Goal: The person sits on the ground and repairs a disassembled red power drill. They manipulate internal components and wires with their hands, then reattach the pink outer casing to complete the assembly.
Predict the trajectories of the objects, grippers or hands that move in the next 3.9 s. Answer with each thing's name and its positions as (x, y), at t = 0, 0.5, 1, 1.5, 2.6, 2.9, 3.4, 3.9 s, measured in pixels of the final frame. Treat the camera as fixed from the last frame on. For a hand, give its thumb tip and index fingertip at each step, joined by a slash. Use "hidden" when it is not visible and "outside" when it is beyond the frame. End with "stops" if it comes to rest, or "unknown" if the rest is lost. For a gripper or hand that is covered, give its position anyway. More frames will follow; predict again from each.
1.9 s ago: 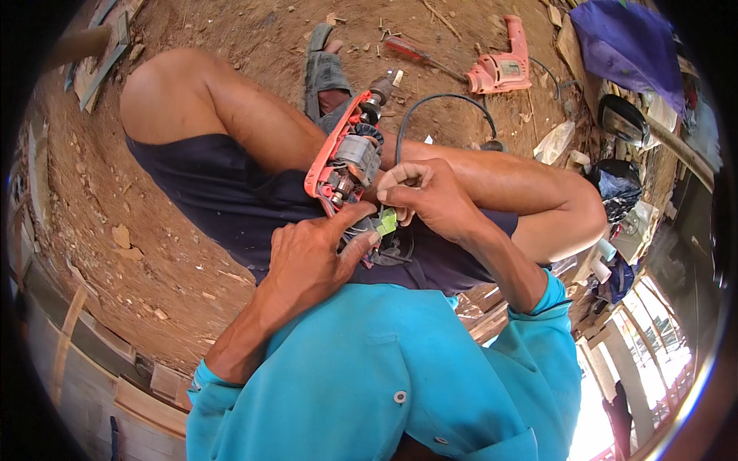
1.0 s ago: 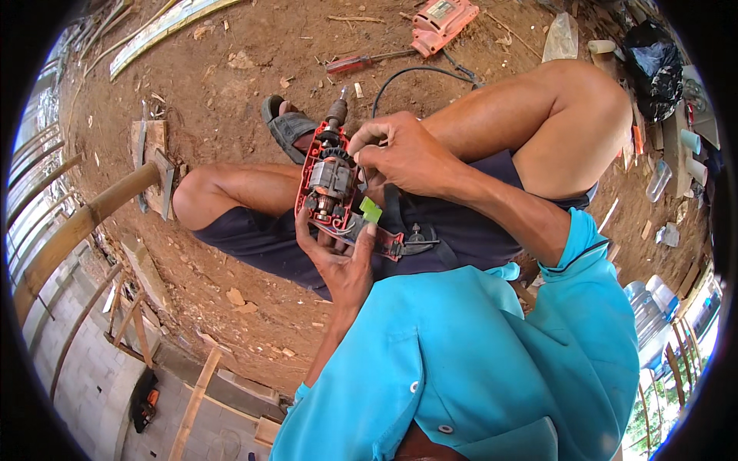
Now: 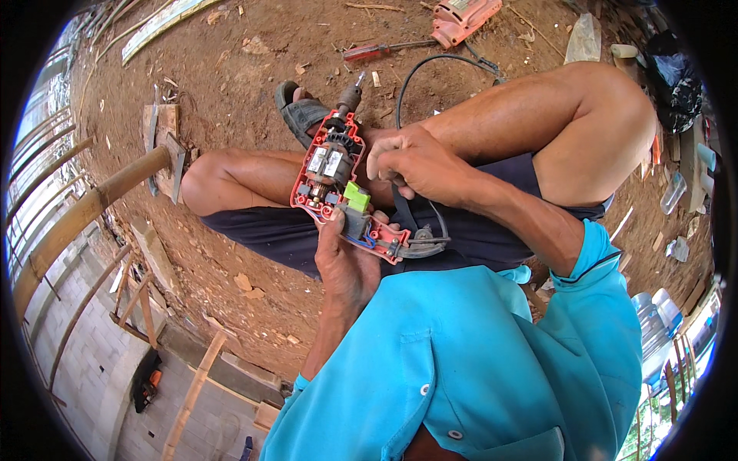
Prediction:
opened red power drill with exposed motor: (330, 165) (343, 177) (352, 196) (360, 196) (374, 201) (379, 206) (372, 201) (373, 200)
left hand: (333, 212)/(350, 196) (324, 213)/(351, 208) (304, 231)/(354, 230) (339, 235)/(363, 216) (371, 263)/(364, 215) (373, 268)/(364, 221) (365, 262)/(362, 216) (366, 261)/(361, 214)
right hand: (374, 172)/(374, 183) (381, 149)/(368, 146) (388, 209)/(365, 182) (386, 203)/(376, 190) (384, 243)/(379, 231) (384, 253)/(382, 242) (382, 252)/(371, 237) (384, 252)/(379, 241)

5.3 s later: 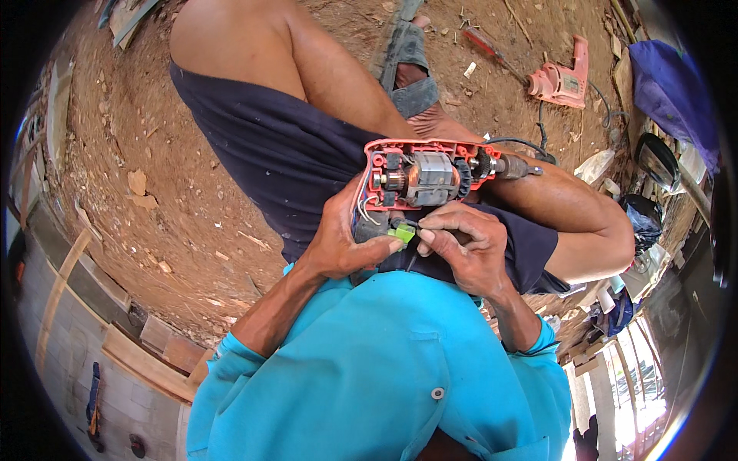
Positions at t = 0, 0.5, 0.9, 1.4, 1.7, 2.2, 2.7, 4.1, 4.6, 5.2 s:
opened red power drill with exposed motor: (429, 179) (428, 179) (425, 177) (420, 177) (418, 177) (414, 182) (384, 205) (408, 206) (418, 201) (421, 200)
left hand: (395, 243)/(397, 176) (395, 242)/(396, 174) (395, 241)/(394, 174) (393, 242)/(392, 181) (389, 244)/(390, 183) (384, 256)/(386, 186) (342, 275)/(353, 188) (360, 232)/(365, 196) (322, 225)/(377, 195) (334, 227)/(377, 192)
right hand: (424, 235)/(419, 228) (421, 240)/(416, 229) (424, 241)/(413, 229) (420, 246)/(410, 234) (422, 242)/(412, 228) (416, 242)/(406, 233) (380, 283)/(383, 260) (392, 269)/(396, 250) (399, 260)/(401, 246) (405, 258)/(402, 241)

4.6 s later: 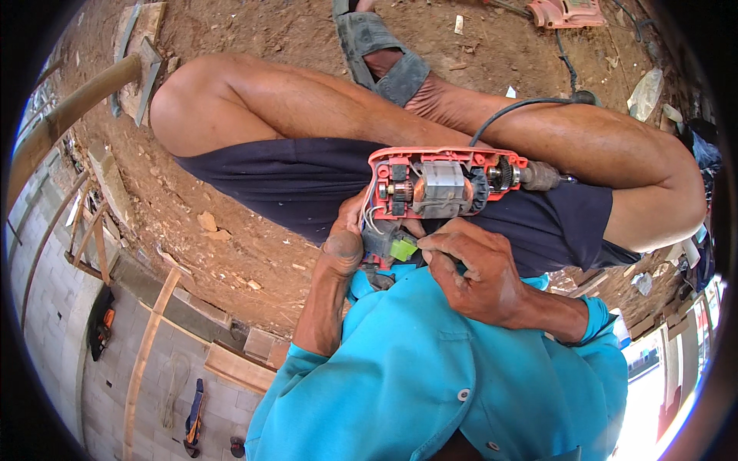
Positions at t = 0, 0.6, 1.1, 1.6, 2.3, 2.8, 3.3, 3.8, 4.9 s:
opened red power drill with exposed motor: (439, 189) (442, 187) (443, 180) (441, 178) (436, 169) (437, 167) (437, 165) (439, 166) (433, 178)
left hand: (328, 242)/(406, 188) (338, 242)/(406, 185) (402, 239)/(409, 169) (346, 215)/(414, 170) (321, 154)/(422, 183) (315, 159)/(423, 179) (314, 161)/(420, 182) (322, 165)/(420, 177) (378, 244)/(376, 180)
right hand: (427, 256)/(423, 242) (434, 253)/(425, 237) (457, 238)/(446, 227) (419, 249)/(418, 217) (409, 225)/(410, 194) (416, 232)/(410, 206) (414, 226)/(409, 204) (417, 233)/(419, 208) (415, 260)/(408, 236)

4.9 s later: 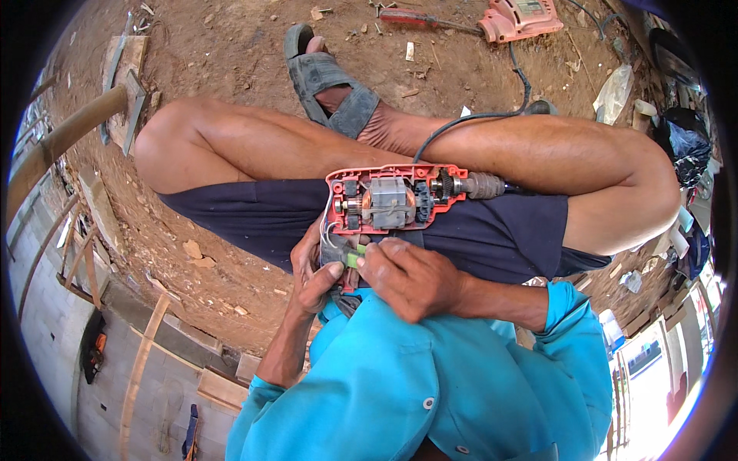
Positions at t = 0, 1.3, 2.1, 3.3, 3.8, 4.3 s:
opened red power drill with exposed motor: (389, 203) (390, 191) (392, 194) (381, 196) (370, 207) (329, 200)
left hand: (339, 268)/(338, 208) (334, 235)/(345, 197) (333, 211)/(357, 211) (357, 226)/(352, 215) (344, 243)/(335, 219) (305, 241)/(313, 222)
right hand: (376, 281)/(366, 259) (383, 260)/(370, 238) (451, 178)/(456, 163) (536, 114)/(541, 98) (518, 141)/(511, 116) (454, 202)/(453, 152)

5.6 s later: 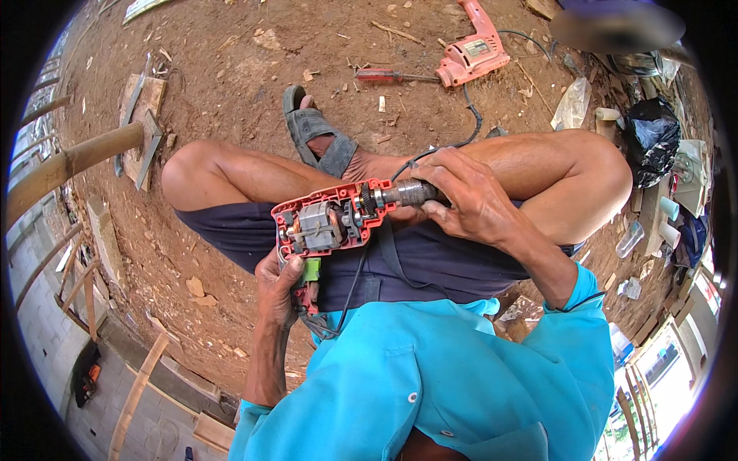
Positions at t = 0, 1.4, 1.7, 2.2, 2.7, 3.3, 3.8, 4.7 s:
opened red power drill with exposed motor: (319, 226) (322, 223) (322, 222) (322, 222) (321, 221) (321, 219) (334, 218) (338, 214)
right hand: (428, 207)/(420, 180) (427, 205)/(417, 171) (429, 201)/(419, 172) (429, 199)/(421, 172) (422, 207)/(416, 175) (430, 198)/(421, 167) (433, 201)/(416, 167) (438, 194)/(417, 162)

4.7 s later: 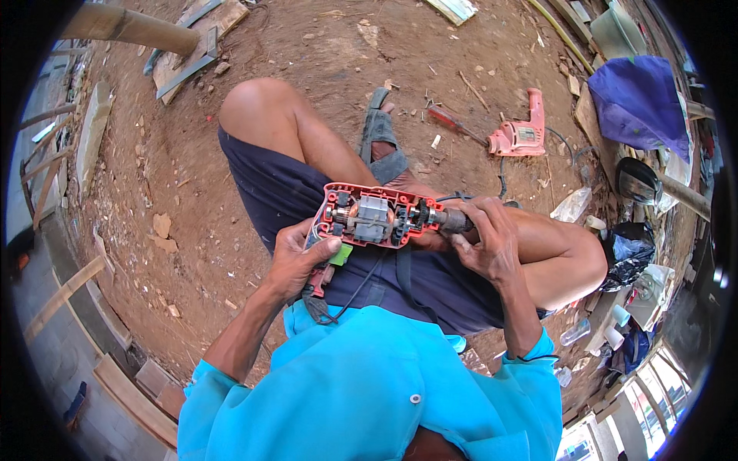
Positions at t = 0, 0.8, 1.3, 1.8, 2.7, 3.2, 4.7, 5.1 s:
opened red power drill with exposed motor: (372, 219) (366, 218) (359, 215) (361, 215) (362, 210) (407, 186) (404, 180) (400, 174)
left hand: (340, 239)/(343, 231) (331, 252)/(337, 234) (329, 247)/(335, 231) (329, 249)/(336, 228) (333, 246)/(338, 226) (372, 226)/(374, 206) (405, 116)/(423, 136) (406, 116)/(418, 136)
right hand: (457, 237)/(459, 204) (454, 235)/(460, 206) (474, 237)/(479, 223) (363, 315)/(347, 256) (431, 248)/(426, 244) (471, 165)/(452, 164) (408, 120)/(419, 137) (523, 129)/(518, 121)

